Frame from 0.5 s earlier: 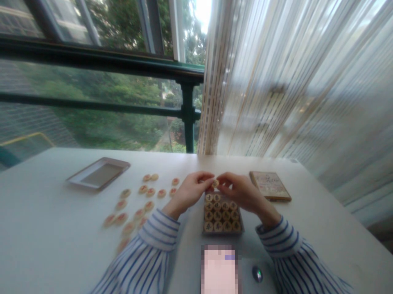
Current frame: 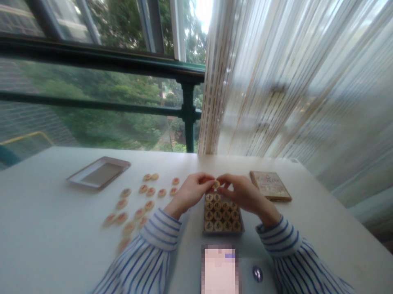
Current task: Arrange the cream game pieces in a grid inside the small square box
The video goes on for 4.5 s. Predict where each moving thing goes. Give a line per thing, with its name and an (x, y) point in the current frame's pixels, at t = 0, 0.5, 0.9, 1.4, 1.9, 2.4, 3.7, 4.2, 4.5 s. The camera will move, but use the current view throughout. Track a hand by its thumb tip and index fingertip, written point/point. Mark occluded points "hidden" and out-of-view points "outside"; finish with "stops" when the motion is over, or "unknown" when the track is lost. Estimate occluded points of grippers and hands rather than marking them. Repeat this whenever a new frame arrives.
cream round game piece with dark character: (217, 185) (217, 186) (221, 187) (226, 192) (227, 196) stops
left hand: (217, 182)/(218, 182) (217, 184)/(219, 185) (210, 180)/(211, 179) (208, 185)/(209, 184) (209, 188)/(210, 187) (209, 189)/(210, 188) (209, 190)/(209, 189) (208, 191)/(211, 193) (208, 191)/(211, 193)
right hand: (218, 190)/(215, 185) (218, 192)/(217, 188) (223, 191)/(223, 189) (227, 196)/(228, 194) (230, 197)/(232, 198) stops

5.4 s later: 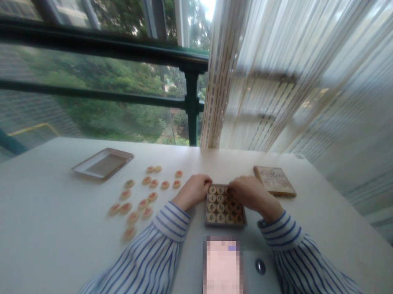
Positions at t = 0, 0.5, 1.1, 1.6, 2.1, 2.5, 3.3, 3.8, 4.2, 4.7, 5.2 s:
left hand: (211, 184)/(214, 186) (210, 184)/(213, 185) (211, 184)/(214, 186) (211, 183)/(214, 186) (211, 183)/(214, 186) (211, 184)/(214, 186) (211, 184)/(214, 186) (211, 183)/(213, 184) (209, 177)/(212, 178) (197, 173)/(201, 174) (157, 173)/(161, 173)
right hand: (234, 190)/(234, 193) (233, 190)/(233, 193) (234, 190)/(232, 193) (234, 190)/(233, 193) (234, 190)/(233, 193) (234, 190)/(232, 192) (243, 185)/(243, 190) (242, 184)/(243, 188) (238, 180)/(240, 185) (231, 180)/(232, 185) (212, 174)/(211, 177)

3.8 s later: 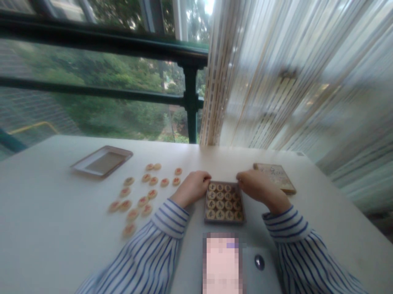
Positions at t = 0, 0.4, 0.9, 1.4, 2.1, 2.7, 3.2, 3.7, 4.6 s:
left hand: (210, 180)/(213, 181) (209, 174)/(211, 176) (196, 170)/(201, 172) (156, 170)/(160, 171) (123, 178)/(122, 171) (132, 182)/(130, 176) (134, 183)/(134, 179) (132, 181)/(134, 176) (137, 178)/(135, 169)
right hand: (242, 181)/(242, 185) (238, 177)/(240, 182) (231, 177)/(232, 182) (211, 171)/(210, 175) (171, 170)/(172, 171) (156, 171)/(159, 176) (152, 176)/(156, 180) (152, 176)/(155, 180) (164, 173)/(165, 177)

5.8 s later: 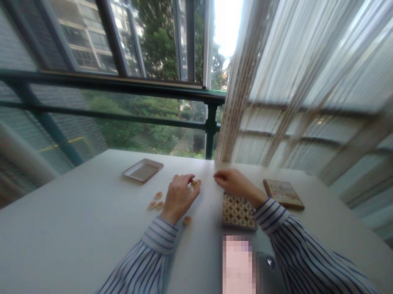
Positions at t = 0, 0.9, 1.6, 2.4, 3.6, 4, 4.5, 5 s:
cream round game piece with dark character: (193, 184) (219, 187) (231, 184) (239, 184) (241, 187) (241, 185) stops
left hand: (198, 186)/(196, 178) (221, 189)/(221, 180) (233, 187)/(234, 177) (242, 186)/(243, 179) (241, 185)/(240, 186) stops
right hand: (217, 180)/(213, 181) (239, 186)/(234, 185) (248, 188)/(243, 187) (247, 186)/(242, 188) (244, 188)/(240, 188) (244, 186)/(241, 185) (246, 184)/(242, 183) (246, 184)/(243, 182)

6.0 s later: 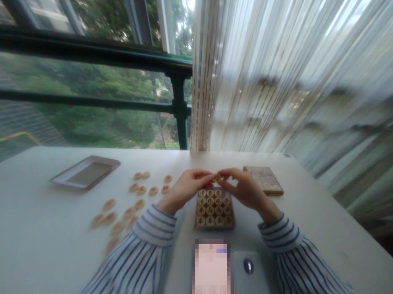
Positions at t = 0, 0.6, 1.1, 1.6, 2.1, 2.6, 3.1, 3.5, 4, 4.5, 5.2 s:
cream round game piece with dark character: (217, 178) (218, 182) (224, 187) (226, 191) stops
left hand: (215, 177)/(217, 179) (217, 182)/(218, 183) (204, 176)/(204, 175) (201, 180)/(200, 180) (202, 183)/(201, 185) (202, 183)/(200, 185) (202, 184)/(200, 185) (202, 185)/(200, 186) (200, 186)/(201, 188) (201, 186)/(201, 188) (204, 182)/(207, 179)
right hand: (221, 183)/(217, 175) (220, 189)/(216, 184) (226, 192)/(224, 189) (227, 195)/(227, 193) (228, 194)/(227, 194) (227, 195)/(228, 194) (229, 194)/(228, 193) (230, 192)/(227, 193) (230, 193)/(224, 194) (230, 194)/(225, 195) (231, 191)/(228, 188)

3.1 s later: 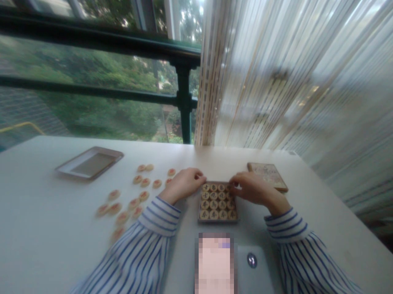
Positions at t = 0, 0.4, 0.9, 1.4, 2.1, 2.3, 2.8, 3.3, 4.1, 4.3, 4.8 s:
left hand: (206, 178)/(204, 180) (205, 180)/(203, 181) (204, 181)/(204, 183) (204, 181)/(205, 183) (208, 176)/(211, 174) (216, 187)/(221, 182) (221, 193)/(229, 185) (223, 194)/(230, 184) (223, 196)/(229, 188) stops

